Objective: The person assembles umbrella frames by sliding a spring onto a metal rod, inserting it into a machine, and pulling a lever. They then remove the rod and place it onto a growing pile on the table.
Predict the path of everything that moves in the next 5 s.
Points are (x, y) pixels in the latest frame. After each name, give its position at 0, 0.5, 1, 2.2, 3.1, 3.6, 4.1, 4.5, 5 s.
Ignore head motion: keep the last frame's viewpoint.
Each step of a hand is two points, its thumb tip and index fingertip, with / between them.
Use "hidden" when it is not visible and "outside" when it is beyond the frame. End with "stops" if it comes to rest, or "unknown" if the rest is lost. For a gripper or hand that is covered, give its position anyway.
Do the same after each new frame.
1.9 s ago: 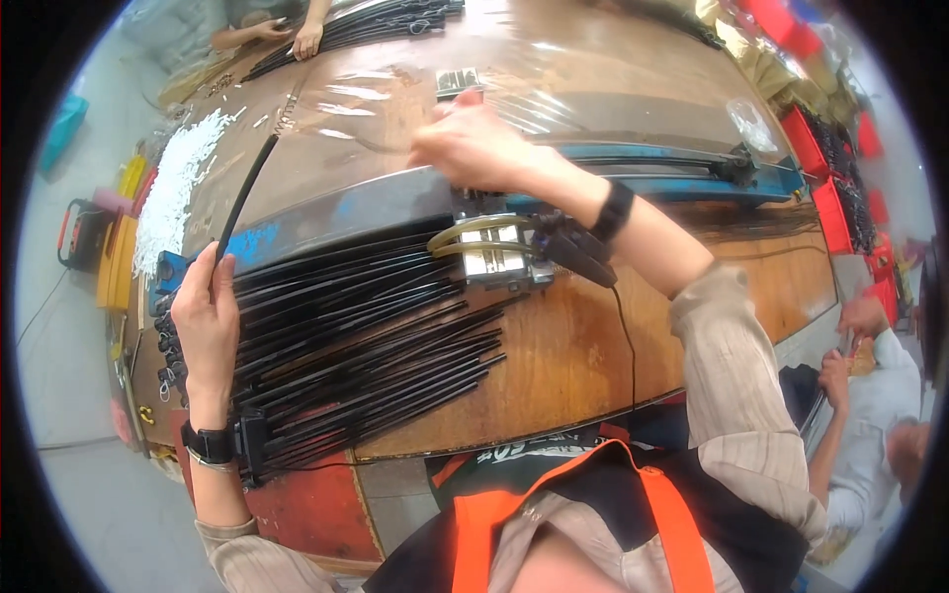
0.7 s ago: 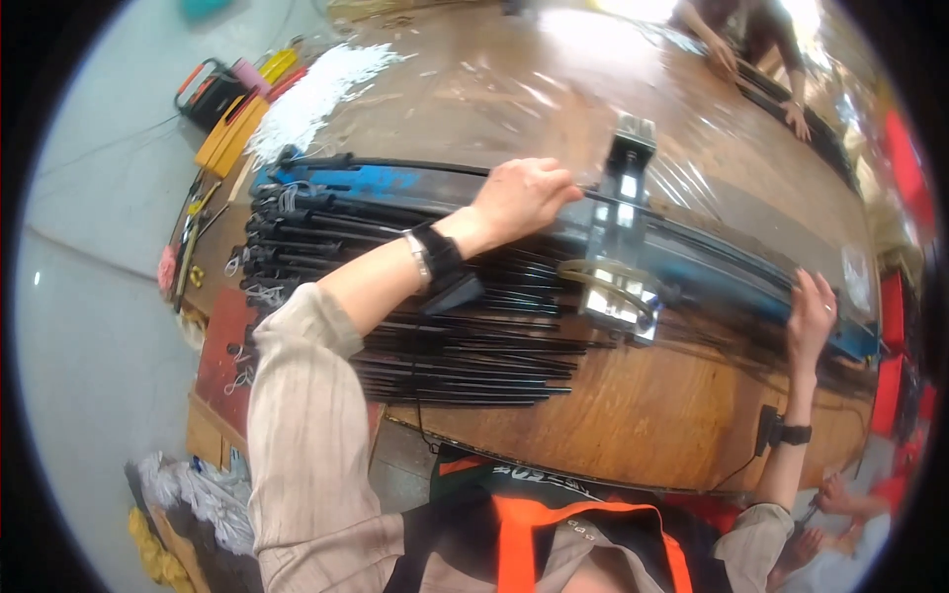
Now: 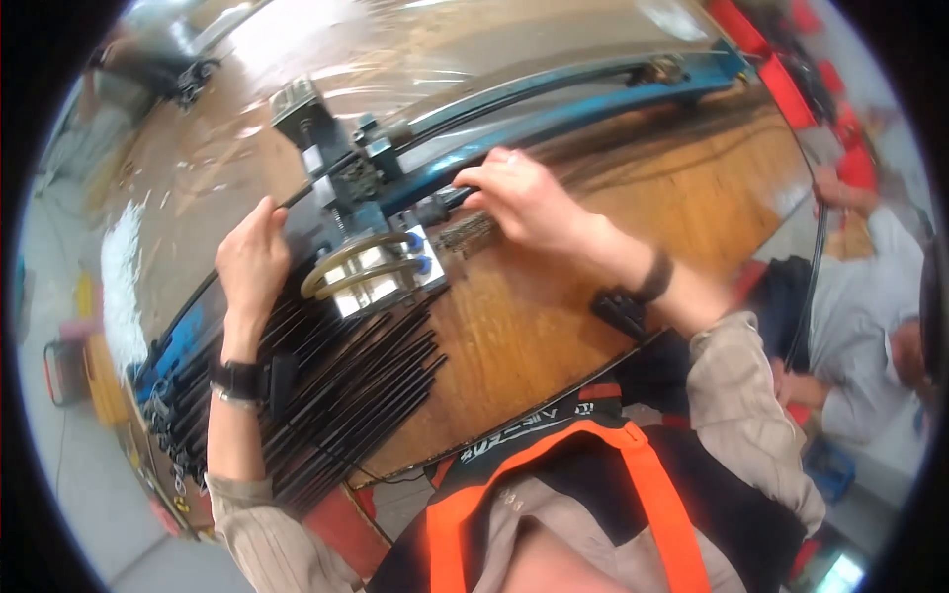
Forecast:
black umbrella rod: (222, 271) (167, 255) (172, 229) (172, 229) (172, 229) (172, 229) hidden hidden hidden
black umbrella rod: hidden hidden hidden (358, 381) (358, 186) (376, 177) (290, 205) (285, 296) (111, 342)
long coil spring: hidden hidden hidden hidden (644, 127) (639, 109) (598, 79) (533, 149) (278, 85)
left hand: (281, 209)/(274, 217) (211, 241)/(202, 236) (316, 342)/(303, 338) (398, 373)/(396, 345) (377, 190)/(422, 143) (404, 178)/(430, 142) (300, 223)/(319, 177) (278, 292)/(292, 237) (136, 337)/(122, 313)
right hand: (473, 204)/(463, 184) (527, 234)/(522, 225) (521, 192)/(518, 184) (499, 292)/(479, 272) (607, 115)/(613, 98) (611, 95)/(620, 92) (528, 155)/(520, 133) (462, 184)/(455, 144) (516, 129)/(505, 113)

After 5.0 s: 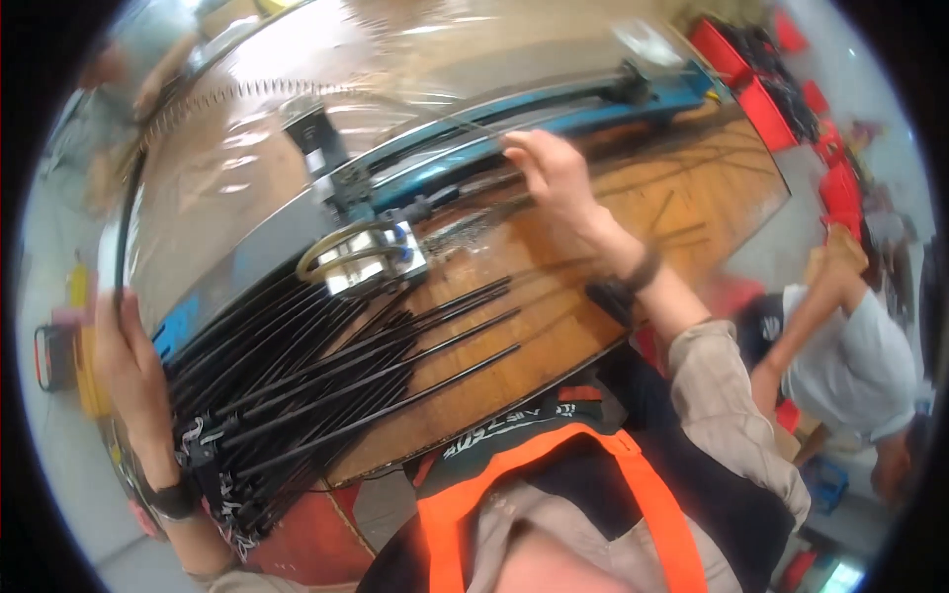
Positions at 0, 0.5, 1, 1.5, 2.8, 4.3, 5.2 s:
black umbrella rod: (119, 289) (150, 346) (177, 335) (240, 248) (226, 241) (220, 173) (220, 173)
black umbrella rod: (371, 418) (371, 418) (371, 418) (371, 418) (371, 418) (143, 353) (217, 260)
long coil spring: (304, 86) (208, 63) (389, 137) (499, 113) hidden hidden hidden
long coil spring: hidden hidden (594, 293) (594, 293) hidden (297, 45) (504, 107)
left hand: (144, 290)/(134, 265) (144, 354)/(132, 338) (188, 305)/(182, 287) (304, 198)/(295, 205) (294, 192)/(288, 198) (140, 351)/(128, 334) (302, 197)/(291, 200)
right hand: (505, 141)/(497, 126) (302, 179)/(299, 167) (524, 89)/(517, 88) (592, 85)/(595, 82) (465, 206)/(460, 191) (300, 177)/(302, 167) (594, 86)/(596, 84)

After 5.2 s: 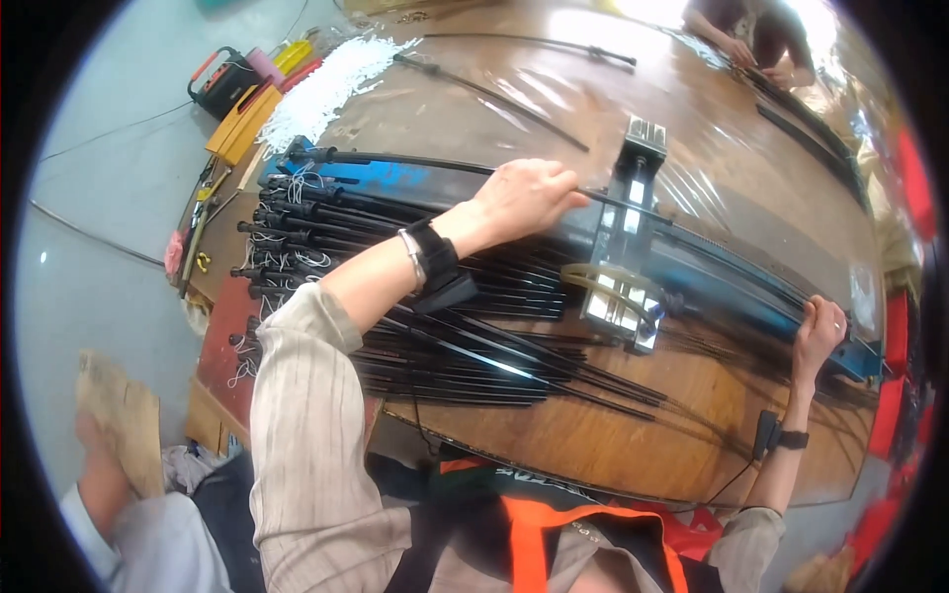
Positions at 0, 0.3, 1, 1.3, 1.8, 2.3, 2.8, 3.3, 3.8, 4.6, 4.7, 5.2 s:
black umbrella rod: (472, 168) (472, 165) (478, 168) (485, 181) (495, 115) stops
black umbrella rod: (482, 356) (482, 356) (482, 356) (482, 356) (479, 356) (374, 142) (335, 158) (352, 159) (462, 165) (469, 164) (471, 163) (502, 164)
long coil spring: hidden hidden hidden hidden (715, 444) (749, 158) (686, 75) (659, 200) (740, 260) (709, 241) (709, 241) hidden
left hand: (582, 195)/(570, 187) (585, 196)/(571, 193) (575, 188)/(560, 188) (576, 194)/(563, 194) (525, 222)/(536, 199) (463, 175)/(488, 158) (345, 160)/(351, 137) (383, 159)/(384, 146) (576, 195)/(558, 190) (570, 189)/(557, 188) (572, 189)/(557, 187) (580, 185)/(569, 183)
right hand: (812, 303)/(814, 303) (812, 298)/(814, 297) (711, 328)/(716, 307) (683, 322)/(689, 304) (622, 416)/(636, 407) (758, 359)/(760, 347) (614, 193)/(618, 186) (735, 239)/(727, 232) (817, 307)/(819, 301) (737, 328)/(742, 307) (722, 333)/(728, 312) (682, 320)/(693, 306)

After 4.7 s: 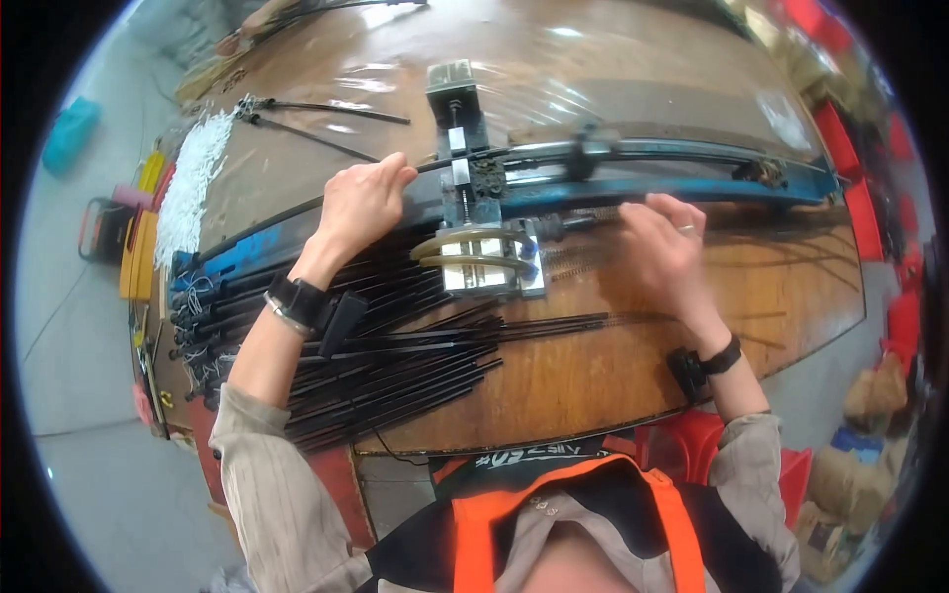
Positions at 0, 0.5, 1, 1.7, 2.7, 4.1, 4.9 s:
black umbrella rod: (304, 205) (326, 194) (285, 158) (285, 158) hidden hidden hidden
black umbrella rod: (423, 342) (423, 342) (408, 338) (164, 205) (292, 202) (312, 206) (316, 203)
long coil spring: hidden hidden (699, 334) (571, 44) (623, 144) hidden hidden
black machine lever: (583, 221) (578, 215) (593, 224) hidden hidden (576, 229) (576, 239)
left hand: (410, 172)/(396, 178) (414, 164)/(404, 168) (470, 331)/(467, 315) (165, 224)/(156, 195) (414, 169)/(396, 173) (403, 173)/(385, 184) (405, 173)/(392, 184)
right hand: (636, 230)/(630, 208) (586, 239)/(590, 220) (592, 326)/(589, 311) (480, 142)/(481, 131) (732, 153)/(731, 149) (581, 236)/(576, 212) (580, 238)/(577, 217)

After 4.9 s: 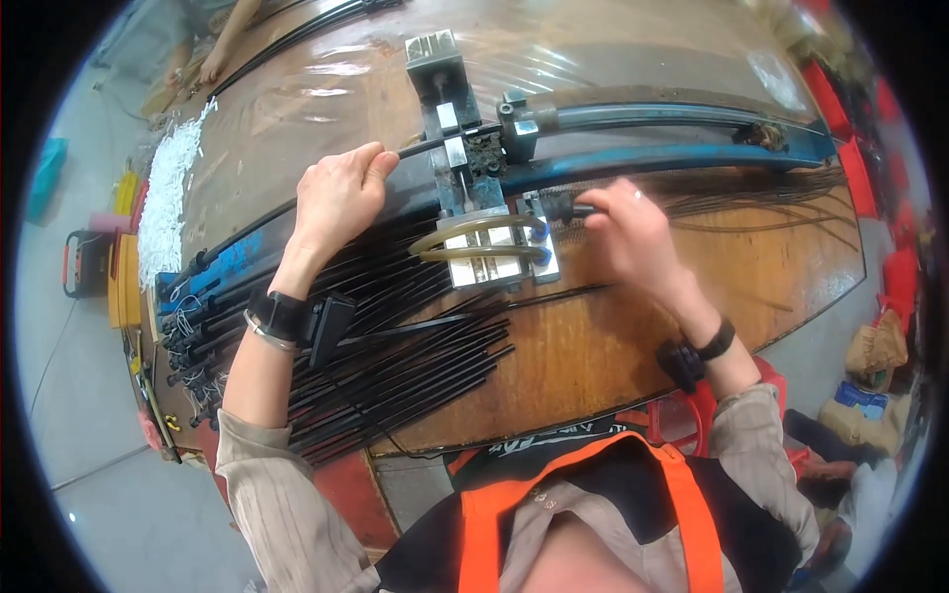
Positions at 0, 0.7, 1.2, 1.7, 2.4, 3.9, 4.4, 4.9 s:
black umbrella rod: (289, 202) (207, 109) (207, 109) (207, 109) (207, 109) hidden hidden hidden
black umbrella rod: (423, 323) (413, 337) (142, 225) (198, 280) (287, 195) (288, 197) (295, 197) (298, 195)
long coil spring: (719, 292) (694, 299) (540, 22) (252, 35) (616, 106) hidden hidden hidden
left hand: (386, 153)/(372, 167) (486, 327)/(483, 312) (150, 229)/(138, 198) (195, 285)/(185, 264) (398, 155)/(386, 154) (397, 149)/(379, 163) (397, 143)/(380, 158) (404, 144)/(387, 156)
right hand: (583, 207)/(577, 184) (580, 306)/(594, 294) (612, 140)/(600, 137) (394, 130)/(400, 123) (729, 113)/(730, 107) (602, 213)/(594, 188) (582, 208)/(577, 173) (578, 204)/(574, 170)

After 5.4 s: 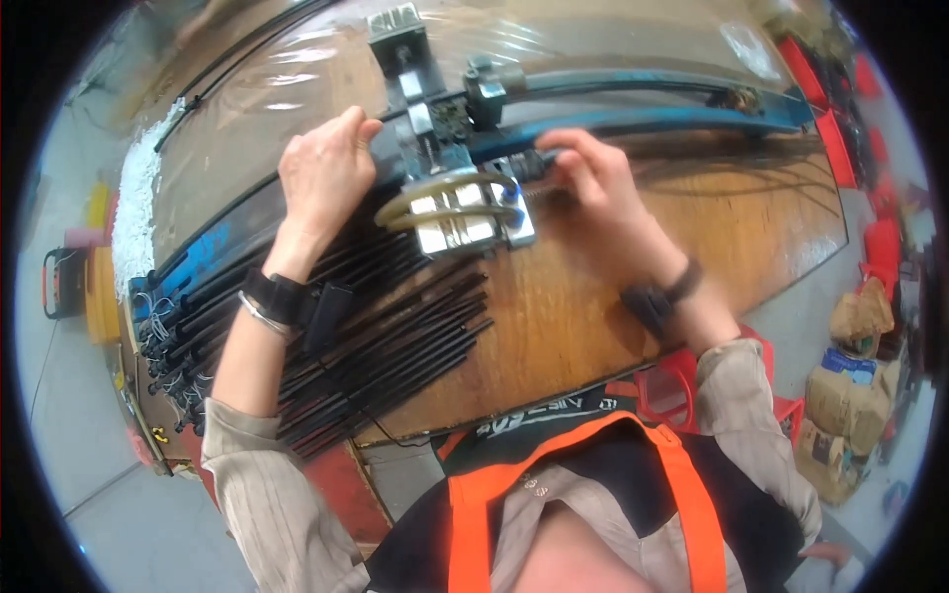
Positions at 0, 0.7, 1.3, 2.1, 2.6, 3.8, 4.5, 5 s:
black umbrella rod: (274, 178) (262, 125) stops
black umbrella rod: hidden hidden (351, 339) (384, 332) (439, 331) (553, 101) (410, 159) (153, 175)
long coil spring: hidden hidden hidden hidden hidden (722, 152) (683, 133) (511, 7)
left hand: (372, 127)/(357, 138) (429, 290)/(417, 295) (475, 294)/(459, 295) (462, 307)/(467, 282) (514, 304)/(521, 277) (583, 126)/(613, 108) (464, 135)/(510, 104) (158, 178)/(152, 139)
right hand: (561, 166)/(553, 152) (544, 220)/(540, 212) (562, 237)/(559, 228) (548, 271)/(542, 255) (571, 287)/(563, 267) (690, 135)/(704, 115) (614, 163)/(623, 125) (427, 74)/(422, 64)

